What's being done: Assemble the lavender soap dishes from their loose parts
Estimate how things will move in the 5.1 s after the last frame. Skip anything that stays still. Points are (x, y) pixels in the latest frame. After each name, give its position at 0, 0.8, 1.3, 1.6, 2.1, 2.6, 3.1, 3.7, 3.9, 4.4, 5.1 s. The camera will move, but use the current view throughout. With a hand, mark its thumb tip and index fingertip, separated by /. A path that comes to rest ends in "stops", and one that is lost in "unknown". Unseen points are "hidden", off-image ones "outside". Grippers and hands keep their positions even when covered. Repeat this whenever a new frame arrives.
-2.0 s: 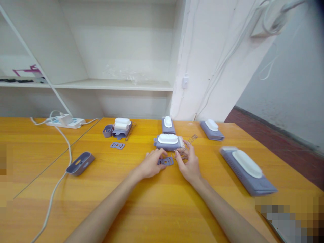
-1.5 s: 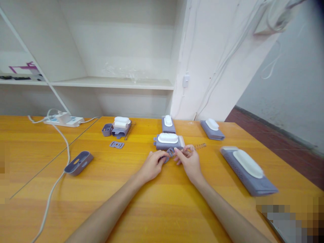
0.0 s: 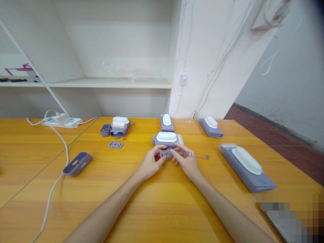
metal coil spring: (192, 155) (190, 161) (182, 167) (183, 168) (183, 166) (183, 162) (180, 162) (180, 159) (179, 157) (177, 154) (166, 153)
left hand: (168, 157)/(167, 149) (165, 154)/(165, 144) (165, 151)/(163, 146) (166, 154)/(164, 146) (164, 151)/(160, 145) (166, 154)/(165, 145) (166, 153)/(163, 146) (167, 155)/(166, 145) (167, 155)/(166, 147) (166, 154)/(166, 146) (165, 153)/(162, 146)
right hand: (172, 150)/(172, 145) (170, 153)/(171, 147) (167, 159)/(166, 152) (169, 158)/(167, 149) (168, 158)/(166, 150) (168, 156)/(168, 149) (168, 159)/(165, 151) (167, 158)/(168, 152) (166, 158)/(168, 154) (167, 158)/(166, 151) (170, 153)/(169, 150)

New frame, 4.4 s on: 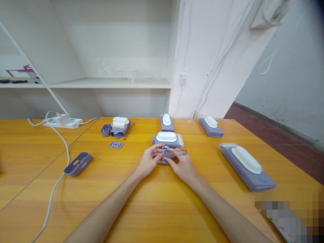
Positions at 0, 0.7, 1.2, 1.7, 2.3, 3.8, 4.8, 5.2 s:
metal coil spring: (177, 153) (165, 153) (166, 155) (167, 157) (166, 155) (164, 155) (166, 153) (166, 147)

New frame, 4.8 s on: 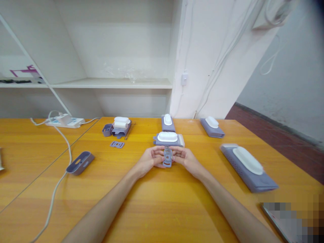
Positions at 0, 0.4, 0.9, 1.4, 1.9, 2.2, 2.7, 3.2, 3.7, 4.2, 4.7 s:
metal coil spring: (168, 153) (167, 146) (170, 158) (164, 155) (173, 139) (176, 143) (173, 144) (177, 147) (178, 146) (173, 155) (177, 148)
lavender slotted plate: (168, 158) (167, 158) (167, 159) (167, 159) (166, 155) (166, 157) (159, 155) (158, 151) (198, 140) hidden hidden
lavender hollow end cap: (80, 163) (80, 163) (80, 163) (80, 163) (80, 163) (80, 163) (80, 163) (80, 163) (80, 163) (91, 159) hidden
left hand: (167, 158)/(168, 149) (167, 156)/(167, 149) (168, 156)/(167, 150) (167, 156)/(167, 148) (164, 152)/(165, 147) (166, 155)/(166, 150) (162, 152)/(160, 148) (155, 147)/(155, 143) (147, 140)/(146, 139) (102, 152)/(98, 147) unknown
right hand: (171, 158)/(168, 149) (170, 158)/(168, 150) (169, 158)/(167, 150) (170, 158)/(167, 149) (169, 157)/(167, 149) (168, 156)/(167, 152) (173, 159)/(166, 152) (175, 156)/(169, 146) (180, 153)/(174, 139) (172, 156)/(171, 149) (177, 157)/(170, 149)

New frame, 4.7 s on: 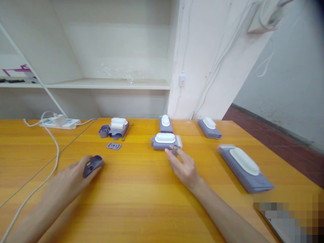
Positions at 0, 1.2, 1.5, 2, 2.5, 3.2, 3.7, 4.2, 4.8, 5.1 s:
metal coil spring: (175, 149) (185, 140) (184, 143) (178, 152) (172, 155) (171, 159) (168, 159) (160, 138) (139, 136) (138, 138)
lavender slotted plate: hidden (195, 129) (193, 132) (190, 146) (180, 148) (184, 165) (176, 165) (164, 128) (149, 129) (150, 134)
lavender hollow end cap: hidden (164, 161) (165, 159) (164, 162) (164, 162) (163, 161) (160, 162) (156, 153) (127, 143) (124, 144)
right hand: (174, 159)/(168, 151) (179, 147)/(180, 143) (176, 148)/(179, 144) (170, 153)/(173, 153) (166, 157)/(170, 155) (165, 158)/(165, 157) (164, 159)/(163, 158) (168, 156)/(166, 151) (173, 151)/(177, 139) (174, 151)/(177, 139)

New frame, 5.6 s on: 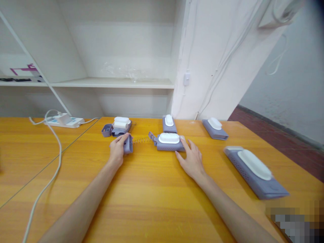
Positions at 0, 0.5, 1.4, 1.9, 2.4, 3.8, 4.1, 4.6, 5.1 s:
lavender slotted plate: (153, 138) (158, 145) (152, 138) (154, 140) (153, 141) hidden hidden hidden hidden
lavender hollow end cap: (128, 144) (129, 145) (127, 145) (130, 147) (128, 146) (146, 148) (143, 145) (146, 143) (146, 143)
left hand: (129, 134)/(130, 135) (131, 135)/(133, 136) (129, 134)/(129, 136) (133, 136)/(136, 136) (131, 136)/(134, 136) (157, 157)/(148, 135) (155, 152)/(142, 134) (148, 151)/(147, 135) (149, 150)/(149, 136)
right hand: (179, 152)/(182, 139) (179, 152)/(182, 139) (179, 152)/(182, 139) (179, 152)/(181, 139) (178, 153)/(181, 140) (176, 154)/(178, 142) (174, 156)/(177, 143) stops

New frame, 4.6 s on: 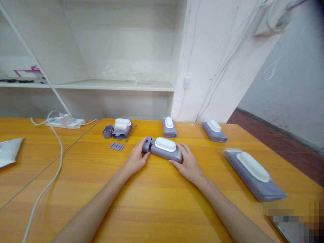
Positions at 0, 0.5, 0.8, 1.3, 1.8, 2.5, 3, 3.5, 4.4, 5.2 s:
lavender hollow end cap: (147, 144) (146, 144) (146, 145) (147, 148) (145, 151) (143, 153) (144, 153) (145, 148) (147, 153) (151, 152)
left hand: (149, 152)/(148, 137) (149, 152)/(149, 138) (150, 149)/(148, 137) (151, 146)/(149, 138) (150, 145)/(150, 140) (149, 147)/(148, 139) (148, 149)/(148, 140) (154, 150)/(149, 136) (157, 162)/(154, 141) (160, 160)/(151, 138)

